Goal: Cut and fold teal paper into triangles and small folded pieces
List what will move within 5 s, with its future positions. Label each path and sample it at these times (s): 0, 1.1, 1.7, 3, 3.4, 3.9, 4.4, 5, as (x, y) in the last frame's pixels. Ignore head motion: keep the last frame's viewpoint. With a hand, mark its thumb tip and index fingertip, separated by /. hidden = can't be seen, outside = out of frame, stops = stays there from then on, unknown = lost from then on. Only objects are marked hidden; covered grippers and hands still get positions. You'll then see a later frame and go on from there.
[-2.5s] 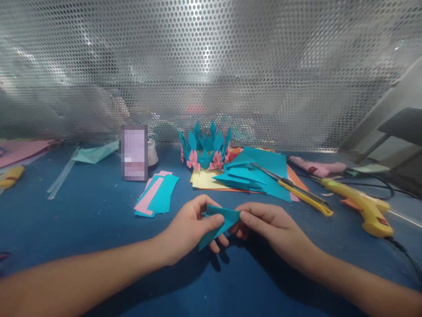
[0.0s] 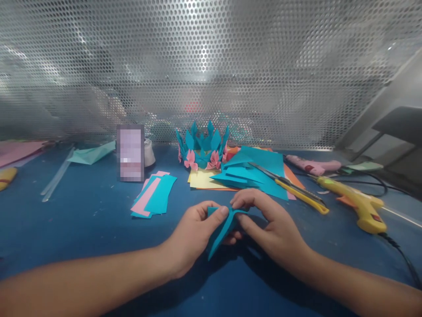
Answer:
small folded teal paper triangle: (224, 225) (226, 231) (225, 240) (227, 229) (224, 232) (224, 233) (222, 232) (220, 230)
left hand: (234, 205)/(230, 217) (234, 213)/(238, 222) (245, 231)/(239, 230) (244, 233)/(236, 218) (243, 229)/(237, 225) (245, 231)/(238, 225) (238, 221)/(238, 220) (236, 217)/(238, 218)
right hand: (242, 213)/(237, 210) (244, 219)/(243, 220) (239, 226)/(238, 226) (245, 220)/(239, 218) (238, 225)/(239, 226) (237, 224)/(238, 228) (241, 230)/(229, 221) (243, 231)/(226, 218)

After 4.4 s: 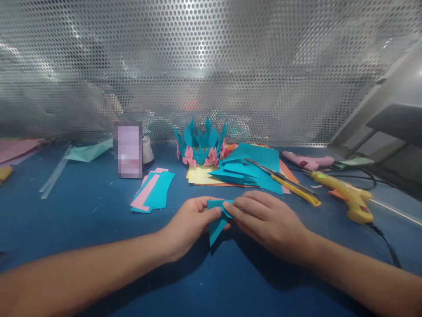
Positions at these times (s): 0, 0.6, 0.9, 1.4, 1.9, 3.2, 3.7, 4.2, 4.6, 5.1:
small folded teal paper triangle: (218, 219) (216, 218) (215, 216) (215, 215) (217, 212) (227, 210) (226, 211) (225, 212) (226, 213) (227, 215)
left hand: (232, 208)/(233, 209) (231, 205)/(233, 207) (226, 204)/(231, 204) (229, 206)/(230, 205) (227, 204)/(225, 201) (229, 206)/(220, 221) (230, 206)/(217, 221) (235, 213)/(226, 220) (235, 213)/(223, 221) (236, 217)/(224, 223)
right hand: (236, 217)/(225, 210) (238, 219)/(222, 208) (241, 217)/(221, 206) (243, 216)/(221, 205) (239, 205)/(224, 195) (230, 210)/(233, 208) (231, 207)/(232, 209) (231, 209)/(237, 216) stops

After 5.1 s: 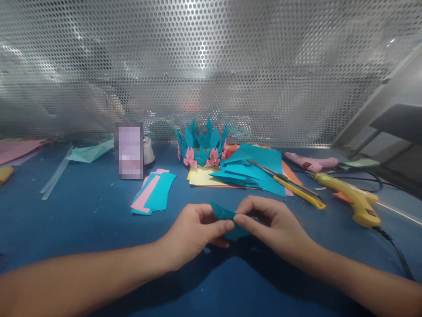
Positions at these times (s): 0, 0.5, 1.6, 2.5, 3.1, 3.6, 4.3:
small folded teal paper triangle: (229, 220) (231, 223) (232, 219) (222, 199) (219, 197) (219, 200) (219, 204)
left hand: (239, 222)/(226, 228) (237, 215)/(227, 232) (232, 214)/(221, 225) (224, 200)/(222, 198) (221, 198)/(219, 199) (220, 199)/(212, 204) (226, 204)/(224, 202)
right hand: (234, 216)/(240, 223) (236, 217)/(242, 226) (234, 211)/(241, 220) (236, 210)/(237, 199) (241, 208)/(233, 205) (236, 213)/(234, 212) (234, 218)/(233, 216)

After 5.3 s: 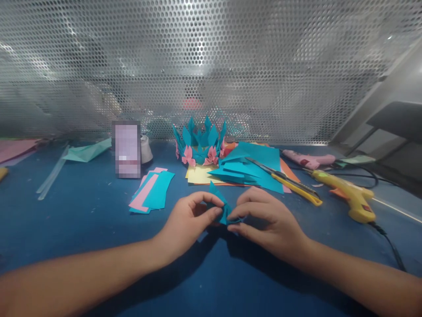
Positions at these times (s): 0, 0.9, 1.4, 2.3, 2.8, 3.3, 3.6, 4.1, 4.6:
small folded teal paper triangle: (222, 206) (221, 206) (221, 206) (224, 209) (224, 208) (230, 208) stops
left hand: (224, 209)/(221, 206) (225, 221)/(223, 211) (229, 219)/(225, 210) (229, 224)/(227, 216) (229, 215)/(222, 207) (229, 214)/(215, 208) (232, 213)/(213, 213) (231, 213)/(214, 213) (234, 215)/(219, 211)
right hand: (230, 222)/(229, 220) (230, 217)/(235, 222) (229, 213)/(239, 217) (228, 217)/(235, 217) (227, 220)/(235, 223) (226, 225)/(229, 223) (230, 218)/(232, 230) (231, 214)/(233, 228) (230, 215)/(233, 225)

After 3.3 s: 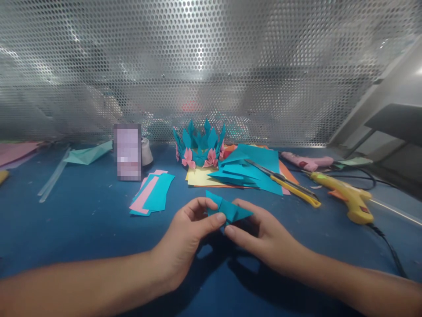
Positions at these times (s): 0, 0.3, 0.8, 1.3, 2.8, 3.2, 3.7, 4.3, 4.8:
small folded teal paper triangle: (228, 210) (228, 210) (227, 210) (226, 211) (230, 226) (228, 211) (226, 214) (224, 220) (223, 212)
left hand: (227, 216)/(213, 210) (229, 215)/(211, 215) (229, 215)/(212, 215) (231, 217)/(217, 213) (231, 222)/(224, 206) (235, 220)/(219, 200) (230, 208)/(223, 211) (233, 216)/(226, 222) (227, 206)/(223, 209)
right hand: (224, 227)/(227, 225) (228, 220)/(229, 232) (229, 216)/(231, 229) (228, 217)/(231, 227) (229, 216)/(250, 236) (233, 205)/(247, 231) (229, 215)/(239, 237) (230, 209)/(239, 227) (227, 222)/(230, 212)

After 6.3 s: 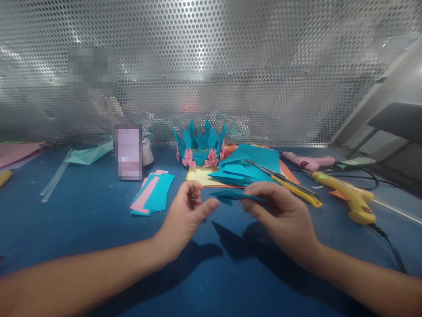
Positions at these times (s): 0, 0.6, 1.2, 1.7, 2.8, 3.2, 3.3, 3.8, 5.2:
small folded teal paper triangle: (232, 195) (225, 212) (222, 228) (222, 222) (222, 224) stops
left hand: (218, 199)/(205, 195) (226, 204)/(227, 210) (232, 215)/(230, 220) (231, 219)/(231, 212) (231, 211)/(234, 214) (233, 212)/(236, 214) (232, 212)/(236, 215) (230, 211)/(236, 212) (228, 206)/(236, 206)
right hand: (244, 202)/(247, 201) (248, 210)/(232, 208) (234, 210)/(228, 201) (237, 205)/(235, 201) (239, 211)/(236, 211) (237, 212)/(234, 213) (238, 212)/(233, 213) (238, 211)/(233, 211) (234, 210)/(226, 210)

